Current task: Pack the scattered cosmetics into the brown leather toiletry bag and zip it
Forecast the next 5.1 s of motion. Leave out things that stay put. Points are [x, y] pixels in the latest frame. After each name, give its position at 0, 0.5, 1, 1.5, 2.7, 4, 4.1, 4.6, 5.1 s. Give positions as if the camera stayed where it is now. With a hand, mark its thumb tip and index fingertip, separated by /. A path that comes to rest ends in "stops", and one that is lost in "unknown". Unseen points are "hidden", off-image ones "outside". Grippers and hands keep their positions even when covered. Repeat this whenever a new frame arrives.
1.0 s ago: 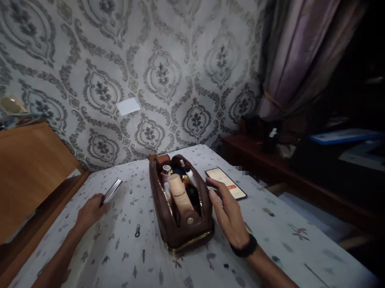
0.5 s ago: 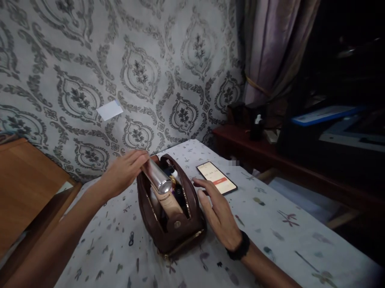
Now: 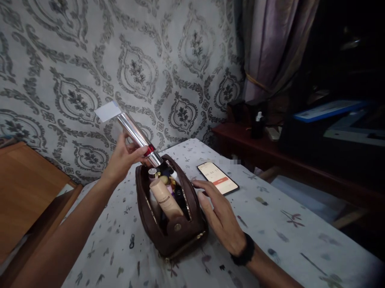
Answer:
silver bottle with red band: [139, 138] [161, 167] [162, 173] [162, 173] [162, 176] [157, 179] [157, 180] [152, 173] [149, 170]
peach cosmetic tube: [167, 200] [167, 200] [167, 200] [167, 200] [167, 200] [167, 200] [167, 200] [175, 205] [170, 203]
left hand: [150, 149]/[139, 134] [166, 161]/[162, 153] [161, 161]/[161, 164] [161, 160]/[161, 162] [159, 161]/[157, 165] [147, 159]/[151, 160] [145, 163]/[150, 159] [169, 210]/[173, 192] [158, 195]/[162, 181]
right hand: [200, 193]/[191, 185] [200, 192]/[191, 185] [199, 194]/[191, 185] [198, 194]/[191, 185] [192, 190]/[187, 177] [151, 166]/[152, 168] [151, 166]/[152, 168] [151, 168]/[152, 171] [151, 168]/[152, 174]

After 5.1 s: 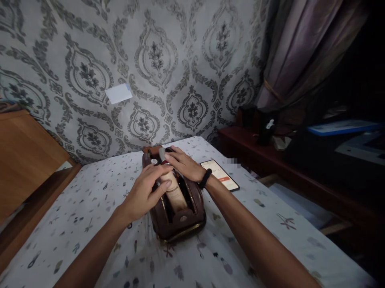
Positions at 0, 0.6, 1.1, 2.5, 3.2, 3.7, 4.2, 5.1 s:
peach cosmetic tube: [174, 191] [175, 193] [174, 190] [173, 190] [174, 188] [175, 187] [170, 184] [191, 147]
left hand: [169, 181]/[174, 169] [167, 178]/[172, 173] [159, 148]/[162, 150] [176, 172]/[170, 179] [169, 176]/[165, 177] [171, 188]/[162, 182] [168, 168]/[162, 170] [174, 183]/[164, 183]
right hand: [164, 155]/[160, 162] [162, 165]/[162, 156] [164, 164]/[162, 157] [164, 159]/[166, 170] [165, 164]/[161, 168] [167, 169]/[161, 168] unknown

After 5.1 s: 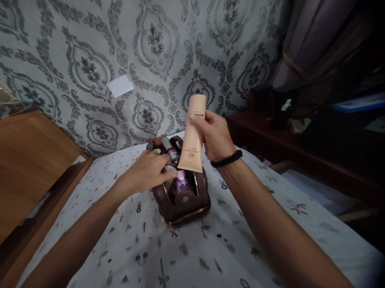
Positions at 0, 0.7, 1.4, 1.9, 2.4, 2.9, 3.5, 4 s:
peach cosmetic tube: [194, 134] [200, 129] [210, 121] [207, 121] [174, 144] [166, 165] [170, 170] [167, 170]
white cosmetic tube: [170, 173] [175, 172] [177, 173] [187, 183] [183, 181] stops
left hand: [177, 171]/[167, 171] [177, 160]/[168, 161] [177, 158]/[176, 156] [189, 169]/[181, 177] [157, 164]/[161, 163] [152, 166]/[158, 160] [159, 166]/[162, 161] [165, 159]/[163, 140]
right hand: [187, 114]/[191, 117] [198, 106]/[199, 113] [215, 95]/[211, 104] [209, 96]/[209, 106] [166, 129]/[179, 105] [161, 144]/[162, 142] [164, 149]/[165, 152] [168, 144]/[169, 153]

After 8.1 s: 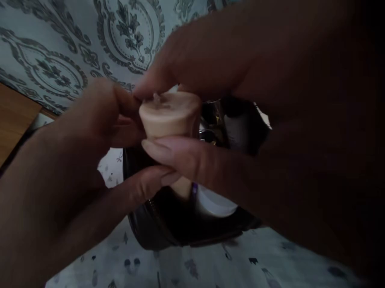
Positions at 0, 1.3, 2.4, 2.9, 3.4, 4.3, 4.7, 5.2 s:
silver bottle with red band: hidden hidden [164, 85] [164, 85] [164, 85] [164, 85] [175, 128] [164, 120]
peach cosmetic tube: hidden [177, 132] [178, 167] [173, 163] [179, 168] [173, 162] stops
brown leather toiletry bag: [196, 184] [196, 184] [196, 184] [196, 184] [196, 184] [196, 184] [191, 154] [190, 153]

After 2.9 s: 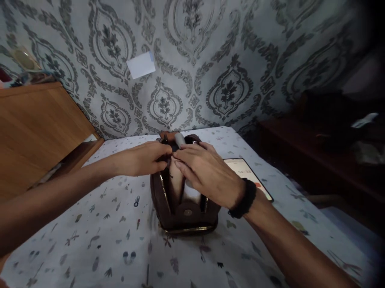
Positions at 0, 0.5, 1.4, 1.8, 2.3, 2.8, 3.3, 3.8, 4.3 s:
silver bottle with red band: [180, 142] [180, 142] [180, 142] [181, 155] [178, 152] [179, 153] [184, 160] [186, 165] hidden
brown leather toiletry bag: [186, 190] [186, 190] [186, 190] [184, 192] [186, 191] [185, 192] [183, 194] [180, 196] [178, 198]
left hand: [165, 163]/[167, 164] [177, 159]/[183, 153] [178, 136]/[181, 137] [172, 128]/[174, 131] [172, 129]/[170, 133] [174, 130]/[173, 130] [171, 130]/[170, 128] [170, 134]/[167, 128] [172, 141]/[176, 131]
right hand: [178, 160]/[173, 164] [198, 147]/[189, 138] [186, 137]/[186, 148] [179, 144]/[179, 147] [174, 145]/[173, 147] stops

